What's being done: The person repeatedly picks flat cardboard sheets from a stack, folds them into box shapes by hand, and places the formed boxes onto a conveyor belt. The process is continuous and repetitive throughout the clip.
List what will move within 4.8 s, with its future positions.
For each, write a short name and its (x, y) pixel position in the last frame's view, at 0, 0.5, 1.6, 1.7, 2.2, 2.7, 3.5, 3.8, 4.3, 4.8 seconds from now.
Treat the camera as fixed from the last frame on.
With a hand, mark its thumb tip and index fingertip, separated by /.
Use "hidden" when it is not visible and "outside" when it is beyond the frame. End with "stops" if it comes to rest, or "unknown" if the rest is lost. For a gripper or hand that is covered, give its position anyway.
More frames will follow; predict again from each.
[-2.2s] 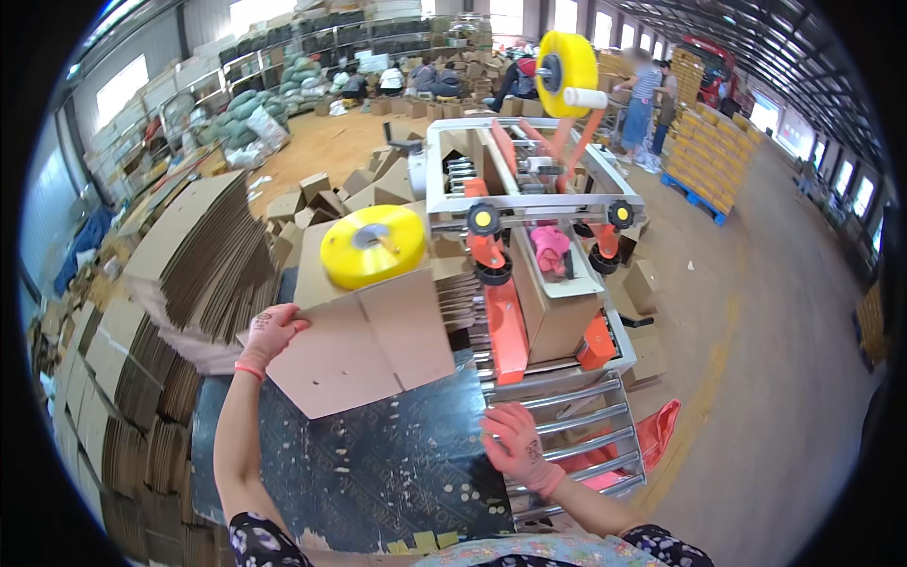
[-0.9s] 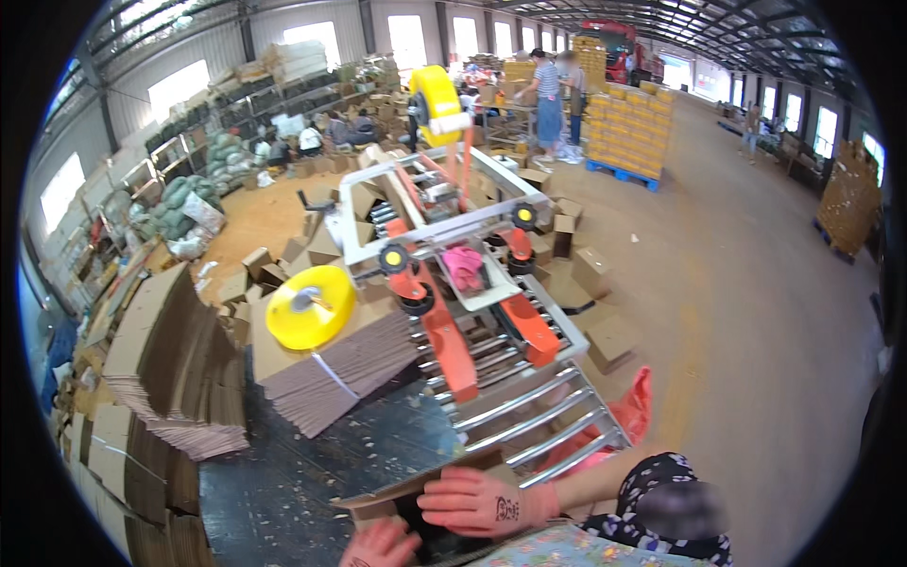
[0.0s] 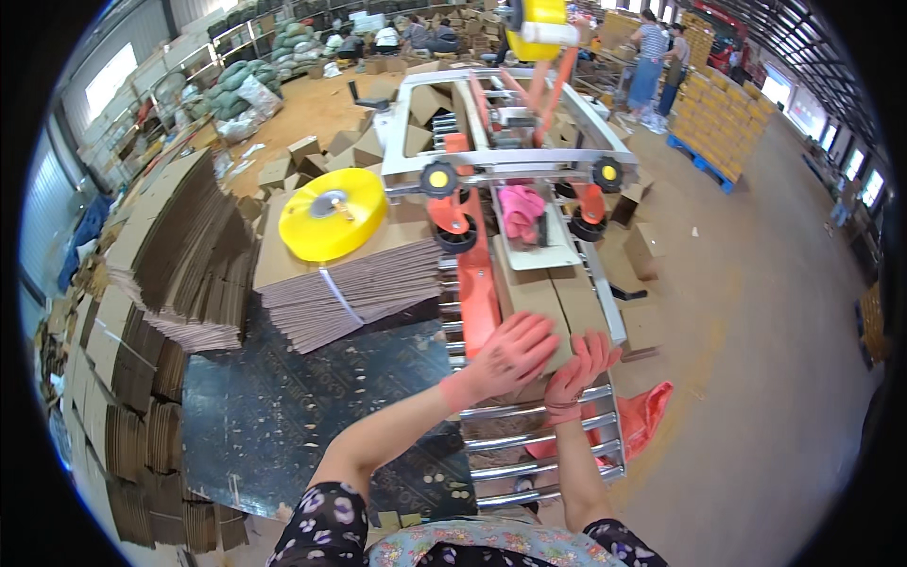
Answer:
strapped bundle of flat cardboard: (351, 269) (356, 273) (362, 318) (357, 316) (358, 306) stops
loose stack of flat cardboard: (173, 234) (173, 234) (173, 234) (173, 234) (173, 234) (173, 234) (174, 251) (159, 297) (226, 485) (306, 490)
brown cardboard box: (553, 312) (522, 248) hidden hidden hidden hidden hidden hidden hidden hidden
left hand: (544, 360)/(556, 336) (293, 333)/(282, 333) (302, 372)/(290, 362) (301, 366)/(288, 356) (300, 492)/(300, 484) (228, 462)/(231, 454) (145, 300)/(159, 293) (136, 368)/(147, 354) (248, 566)/(254, 551) outside/(416, 564)
right hand: (569, 359)/(577, 339) (456, 286)/(461, 275) (491, 342)/(500, 329) (485, 325)/(496, 313) (369, 448)/(363, 447) (259, 453)/(258, 454) (211, 285)/(223, 283) (224, 346)/(234, 334) (348, 509)/(346, 495) (440, 458)/(424, 453)

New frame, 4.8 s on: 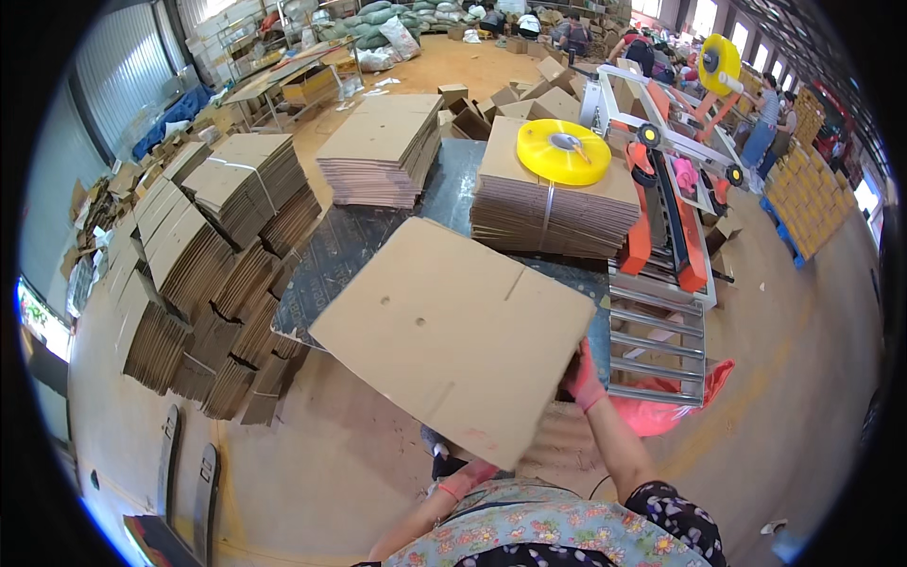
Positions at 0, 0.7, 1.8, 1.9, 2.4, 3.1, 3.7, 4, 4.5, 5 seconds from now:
loose stack of flat cardboard: (453, 337) (483, 340) (521, 286) (530, 281) (551, 247) (543, 227) (543, 218) (560, 191) stops
brown cardboard box: hidden hidden hidden hidden hidden hidden hidden (552, 226) (563, 252) (602, 319)
left hand: (507, 462)/(516, 448) (400, 278)/(415, 287) (386, 286)/(403, 288) (387, 284)/(405, 287) (409, 236)/(426, 240) (399, 265)/(410, 282) (517, 293)/(524, 308) (534, 305)/(536, 310) (530, 223)/(509, 215) (570, 375)/(558, 353)
right hand: (581, 340)/(562, 338) (577, 309)/(559, 310) (629, 329)/(615, 325) (631, 328)/(616, 324) (635, 326)/(622, 323) (626, 249)/(617, 247) (653, 213)/(647, 209) (584, 224)/(597, 194) (577, 301)/(583, 290) (586, 381)/(578, 370)

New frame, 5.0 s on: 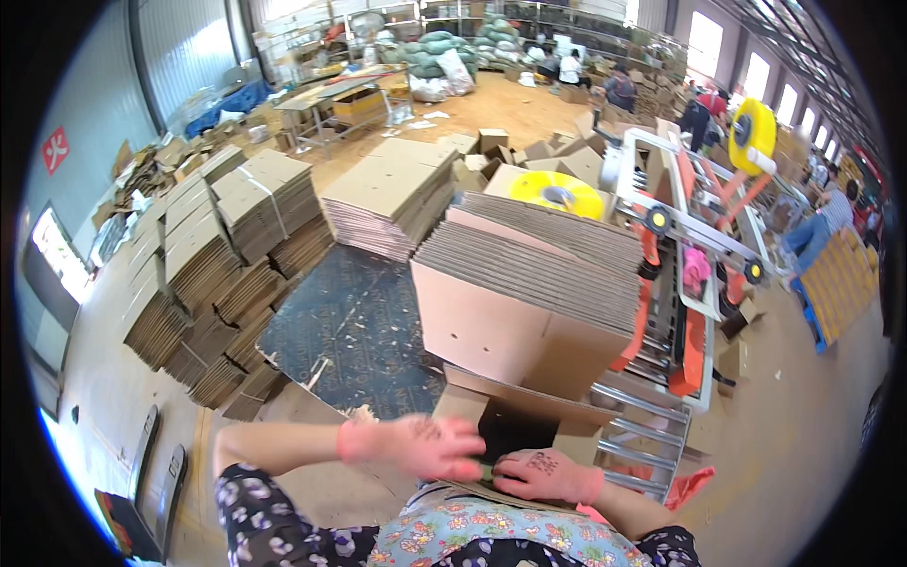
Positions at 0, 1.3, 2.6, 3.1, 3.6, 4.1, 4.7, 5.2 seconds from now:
brown cardboard box: (522, 432) (694, 329) hidden hidden hidden hidden hidden hidden
brown cardboard box: hidden (509, 327) (575, 441) (688, 356) (690, 299) hidden hidden hidden
brown cardboard box: hidden hidden hidden hidden (500, 332) (519, 415) (605, 437) (686, 354)
left hand: (473, 478)/(474, 451) (516, 373)/(519, 365) (523, 386)/(526, 346) (710, 371)/(719, 357) (465, 327)/(468, 303) (485, 430)/(474, 412) (590, 388)/(589, 363) (633, 397)/(642, 386)
right hand: (500, 484)/(498, 469) (537, 321)/(561, 286) (588, 489)/(595, 469) (678, 399)/(692, 391) (493, 359)/(500, 342) (502, 463)/(509, 457) (636, 496)/(643, 477) (683, 365)/(695, 358)

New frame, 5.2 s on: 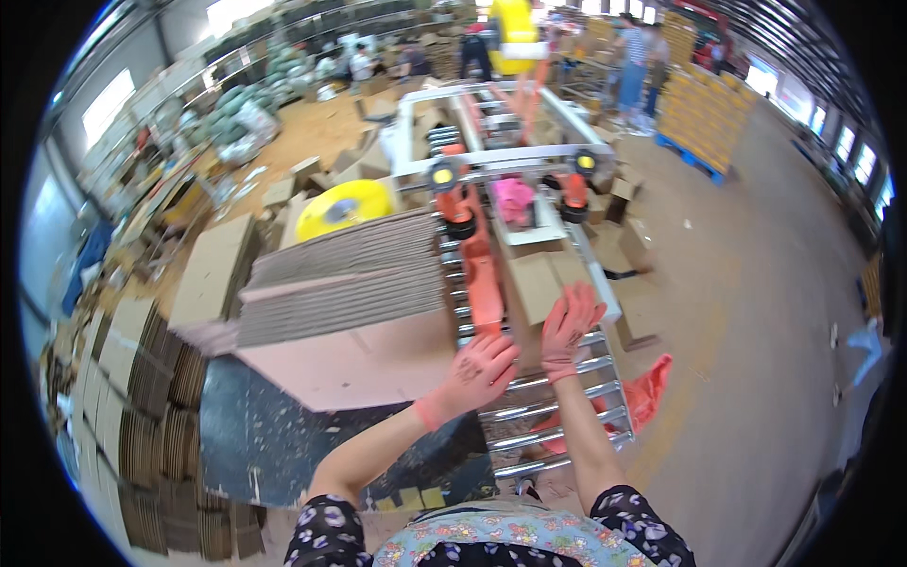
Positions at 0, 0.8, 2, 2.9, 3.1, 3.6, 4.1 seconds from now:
brown cardboard box: hidden (323, 502) (572, 309) (482, 270) (482, 270) hidden hidden
brown cardboard box: hidden hidden hidden (338, 367) (331, 371) (404, 453) (417, 450)
left hand: (513, 369)/(515, 354) (380, 441)/(363, 440) (582, 322)/(586, 300) (438, 396)/(438, 384) (307, 371)/(285, 344) (395, 439)/(371, 445) (391, 460)/(386, 425)
right hand: (553, 306)/(563, 293) (476, 521)/(493, 503) (639, 332)/(638, 309) (421, 311)/(429, 278) (332, 360)/(323, 320) (464, 511)/(481, 498) (476, 406)/(466, 378)

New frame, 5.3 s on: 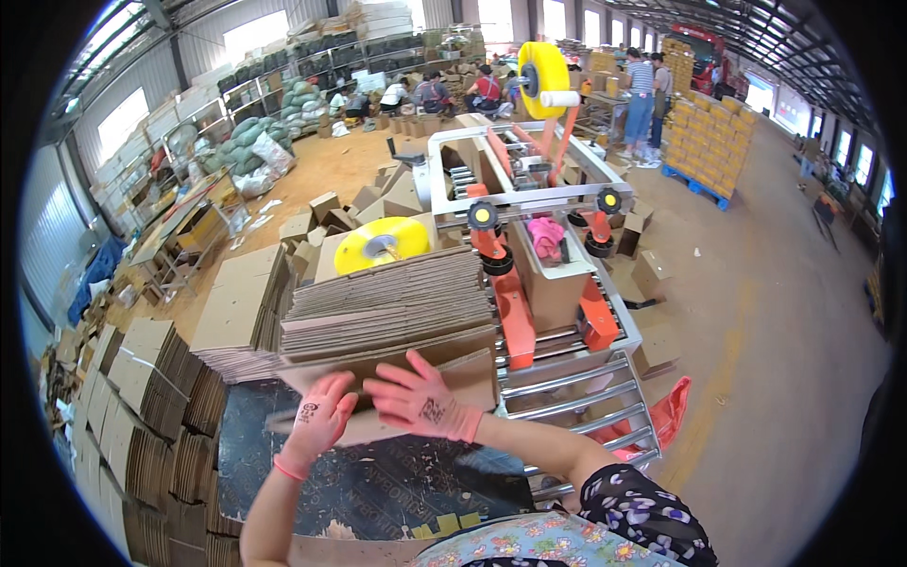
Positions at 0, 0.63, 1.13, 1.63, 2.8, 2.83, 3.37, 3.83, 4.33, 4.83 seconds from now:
brown cardboard box: (385, 390) (455, 467) (499, 464) (583, 322) hidden hidden hidden hidden hidden hidden
brown cardboard box: hidden hidden hidden hidden (464, 461) (465, 464) (517, 453) (581, 320) (552, 274) hidden
brown cardboard box: hidden hidden hidden hidden hidden hidden hidden hidden (395, 378) (445, 460)
left hand: (355, 401)/(351, 379) (422, 509)/(413, 488) (450, 424)/(432, 393) (604, 331)/(605, 313) (441, 482)/(414, 474) (434, 499)/(419, 486) (459, 417)/(454, 395) (588, 348)/(591, 330) (336, 388)/(326, 365) (416, 496)/(423, 484)
right hand: (387, 415)/(377, 394) (464, 509)/(457, 497) (566, 488)/(558, 471) (587, 360)/(601, 342) (469, 512)/(477, 512) (464, 514)/(465, 512) (582, 479)/(575, 458) (593, 353)/(602, 338) (384, 419)/(386, 405) (444, 513)/(457, 517)

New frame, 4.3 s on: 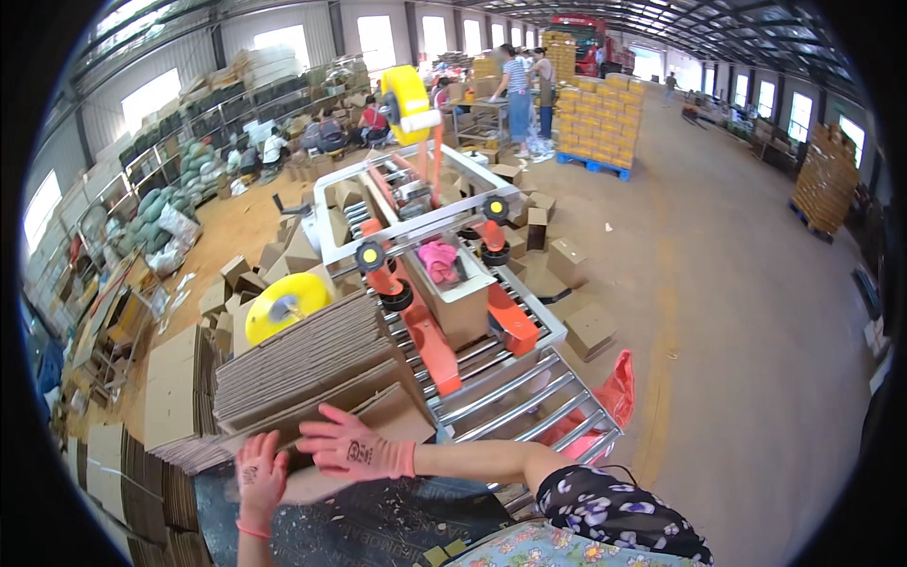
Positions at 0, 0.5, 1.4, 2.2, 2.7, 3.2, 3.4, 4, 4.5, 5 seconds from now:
brown cardboard box: (333, 432) (401, 501) (517, 354) hidden hidden hidden hidden hidden hidden hidden
brown cardboard box: hidden hidden hidden (371, 480) (430, 516) (552, 400) (502, 333) hidden hidden hidden
brown cardboard box: hidden hidden hidden hidden hidden hidden hidden (339, 436) (438, 489) (481, 474)
left hand: (283, 454)/(268, 433) (389, 540)/(392, 528) (514, 322)/(510, 308) (291, 452)/(281, 446) (412, 549)/(408, 512) (497, 357)/(505, 342) (515, 358)/(519, 335) (267, 429)/(249, 419) (407, 538)/(409, 520) (427, 440)/(416, 417)
right hand: (334, 474)/(331, 462) (415, 553)/(431, 552) (559, 388)/(560, 373) (458, 523)/(458, 511) (438, 490)/(420, 471) (607, 440)/(607, 419) (540, 365)/(543, 348) (343, 473)/(339, 462) (444, 539)/(440, 529) (547, 488)/(541, 462)

